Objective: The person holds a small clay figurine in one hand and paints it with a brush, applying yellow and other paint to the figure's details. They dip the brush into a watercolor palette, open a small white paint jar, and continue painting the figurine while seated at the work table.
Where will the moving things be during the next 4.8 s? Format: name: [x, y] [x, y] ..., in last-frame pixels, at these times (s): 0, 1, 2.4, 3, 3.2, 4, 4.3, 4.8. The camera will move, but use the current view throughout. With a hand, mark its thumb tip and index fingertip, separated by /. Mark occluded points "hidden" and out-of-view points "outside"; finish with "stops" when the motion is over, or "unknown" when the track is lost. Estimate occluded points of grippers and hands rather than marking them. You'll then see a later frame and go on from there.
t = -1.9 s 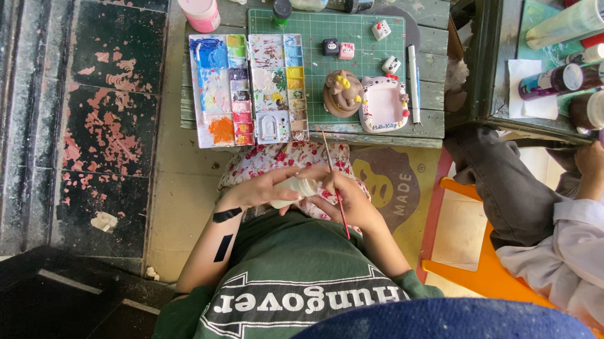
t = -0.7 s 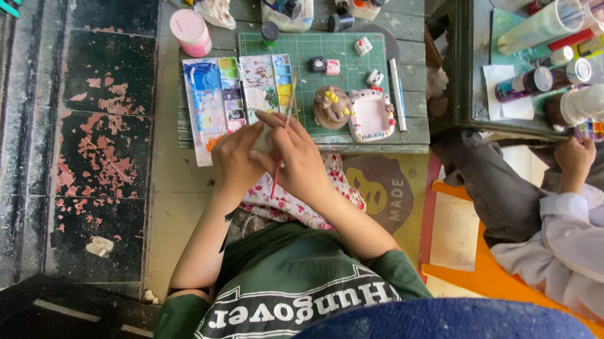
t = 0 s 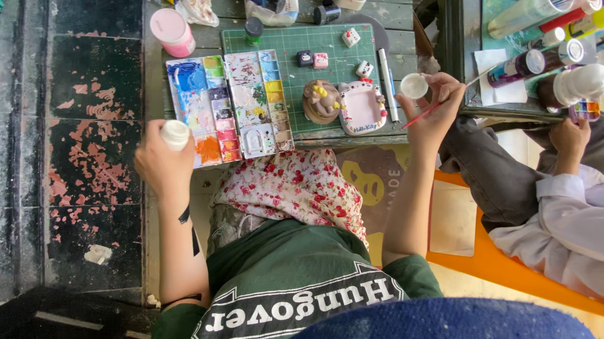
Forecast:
white paint jar: [175, 136] [227, 180] [256, 177] [250, 172] [251, 172] [242, 173] [206, 171] [172, 172]
red-handled paintbrush: [445, 98] [349, 180] [328, 190] [320, 192] [313, 184] [344, 167] [356, 169] [322, 169]
blue and white sculpting tool: [182, 105] [266, 155] [288, 181] [289, 180] [287, 174] [296, 173] [308, 166] [278, 159]
left hand: [193, 129]/[173, 124] [255, 182]/[246, 174] [257, 168]/[258, 150] [259, 173]/[240, 159] [255, 174]/[240, 160] [247, 171]/[235, 157] [223, 166]/[197, 158] [192, 163]/[168, 160]
right hand: [388, 90]/[434, 88] [320, 176]/[324, 175] [317, 201]/[303, 189] [316, 200]/[299, 190] [315, 197]/[299, 185] [313, 184]/[321, 176] [329, 174]/[335, 170] [300, 173]/[303, 164]

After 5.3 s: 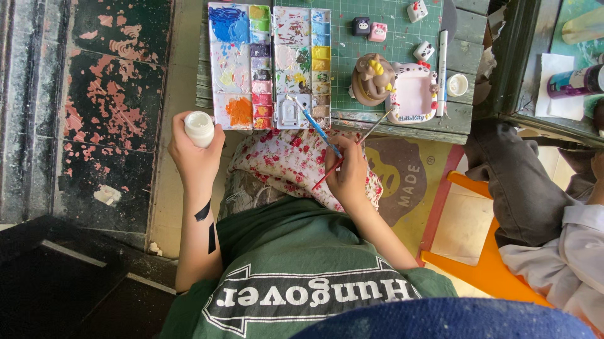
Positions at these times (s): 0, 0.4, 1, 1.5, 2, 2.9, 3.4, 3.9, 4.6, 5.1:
white paint jar: [199, 129] [238, 141] [258, 124] [245, 134] [227, 154] [238, 160] [229, 159] [232, 159] [260, 137] [261, 135]
red-handled paintbrush: [351, 151] [358, 152] [359, 156] [349, 153] [327, 133] [322, 135] [323, 135] [326, 140] [362, 170] [355, 169]
blue and white sculpting tool: [319, 130] [325, 129] [327, 129] [315, 131] [290, 122] [291, 122] [291, 122] [292, 122] [310, 159] [304, 154]
left hand: [219, 125]/[197, 117] [248, 139]/[239, 120] [263, 139]/[268, 103] [251, 144]/[256, 106] [240, 156]/[231, 142] [251, 161]/[240, 151] [245, 160]/[231, 146] [247, 160]/[233, 146] [272, 138]/[258, 123] [266, 138]/[256, 116]
right hand: [330, 149]/[335, 140] [335, 150]/[342, 142] [338, 151]/[345, 145] [328, 151]/[332, 144] [303, 140]/[305, 132] [304, 139]/[305, 134] [304, 139]/[304, 134] [307, 140]/[308, 135] [330, 173]/[336, 167] [337, 172]/[326, 166]

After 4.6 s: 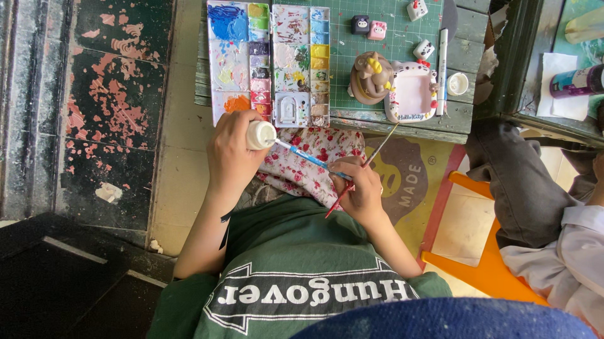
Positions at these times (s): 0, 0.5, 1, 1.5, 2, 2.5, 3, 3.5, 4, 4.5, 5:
white paint jar: [260, 136] [260, 133] [248, 128] [305, 156] [207, 95] [221, 66] [314, 146] [316, 166] [318, 180] [318, 175] [319, 168]
white jar lid: [458, 85] [458, 85] [458, 85] [458, 85] [458, 85] [458, 87] [339, 145] [334, 167] [335, 180] [341, 172] [334, 167]
red-handled paintbrush: [362, 169] [356, 168] [388, 169] [367, 168] [440, 151] [483, 97] [381, 150] [374, 155] [373, 165] [376, 165] [370, 169]
blue and white sculpting tool: [310, 158] [304, 153] [331, 152] [334, 141] [230, 101] [228, 47] [231, 67] stops
left hand: [271, 136]/[258, 121] [266, 136]/[255, 114] [255, 127]/[244, 110] [331, 161]/[319, 148] [231, 107]/[212, 94] [231, 75]/[208, 61] [325, 155]/[311, 128] [317, 182]/[318, 151] [313, 204]/[325, 191] [329, 191]/[327, 172] [325, 183]/[317, 152]
right hand: [331, 173]/[336, 166] [337, 172]/[326, 165] [356, 168]/[354, 166] [348, 164]/[355, 160] [409, 134]/[422, 138] [447, 86]/[475, 80] [331, 161]/[366, 162] [335, 180]/[369, 168] [339, 193]/[371, 182] [339, 191]/[374, 178] [332, 185]/[364, 176]

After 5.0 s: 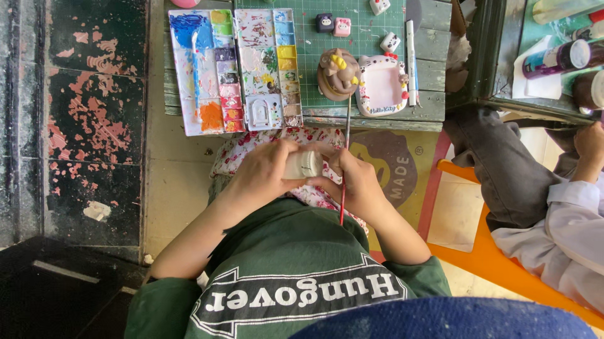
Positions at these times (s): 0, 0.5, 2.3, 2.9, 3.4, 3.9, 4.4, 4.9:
white paint jar: [296, 166] [299, 172] outside stops
white jar lid: [312, 164] hidden outside outside outside outside outside hidden
red-handled paintbrush: [345, 162] [322, 153] hidden hidden [439, 37] [423, 130] [404, 137] [373, 126]
clay unicorn figurine: [338, 74] [338, 74] [338, 74] [338, 74] [338, 74] [338, 74] [337, 81] [254, 147]
left hand: [305, 181]/[293, 150] [314, 194]/[310, 143] [247, 9]/outside [296, 97]/[280, 36] [344, 122]/[310, 51] [339, 121]/[305, 52] [348, 115]/[319, 53] [274, 182]/[238, 125]
right hand: [309, 181]/[340, 169] [310, 170]/[321, 159] unknown

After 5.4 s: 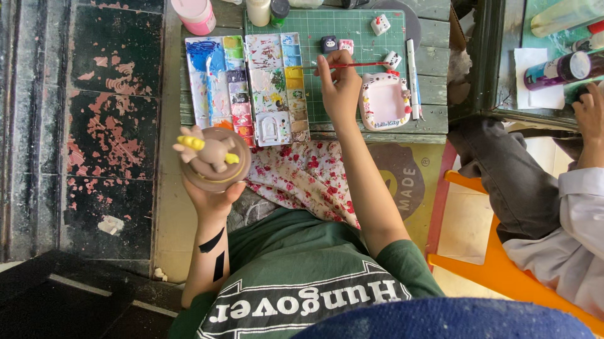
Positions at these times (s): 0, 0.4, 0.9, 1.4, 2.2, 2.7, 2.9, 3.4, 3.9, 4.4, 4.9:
red-handled paintbrush: [347, 65] [337, 66] [328, 70] [331, 63] [363, 150] [358, 186] [359, 196] stops
clay unicorn figurine: [214, 158] [237, 158] [254, 159] [258, 161] [274, 171] [287, 180] stops
left hand: [239, 185]/[181, 129] [263, 184]/[219, 138] [279, 183]/[238, 138] [283, 186]/[242, 137] [299, 196]/[255, 144] [315, 201]/[266, 150] stops
right hand: [315, 39]/[321, 48] [307, 46]/[315, 52] [302, 53]/[312, 56] [302, 42]/[316, 54] [335, 132]/[345, 133] [331, 173]/[336, 170] [326, 178]/[334, 176] [323, 178]/[330, 176] [325, 178]/[331, 176] [329, 178]/[336, 177] [332, 177]/[339, 176]

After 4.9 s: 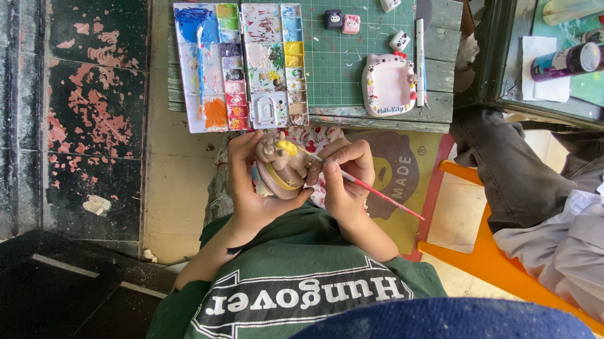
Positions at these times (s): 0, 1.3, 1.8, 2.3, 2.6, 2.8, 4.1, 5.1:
red-handled paintbrush: [360, 184] [362, 179] [364, 177] [366, 172] [366, 176] [367, 176] [373, 169] [374, 172]
clay unicorn figurine: [282, 167] [279, 167] [280, 168] [280, 168] [281, 169] [282, 168] [281, 186] [280, 188]
left hand: [309, 187]/[257, 135] [308, 190]/[256, 136] [309, 190]/[257, 136] [309, 192]/[258, 137] [310, 192]/[259, 136] [310, 192]/[260, 136] [260, 203]/[295, 152] [245, 194]/[297, 155]
right hand: [328, 163]/[334, 162] [326, 165]/[330, 164] [327, 164]/[330, 163] [339, 159]/[339, 159] [333, 163]/[335, 164] [331, 163]/[333, 162] [329, 169]/[336, 164] [329, 172]/[335, 168]

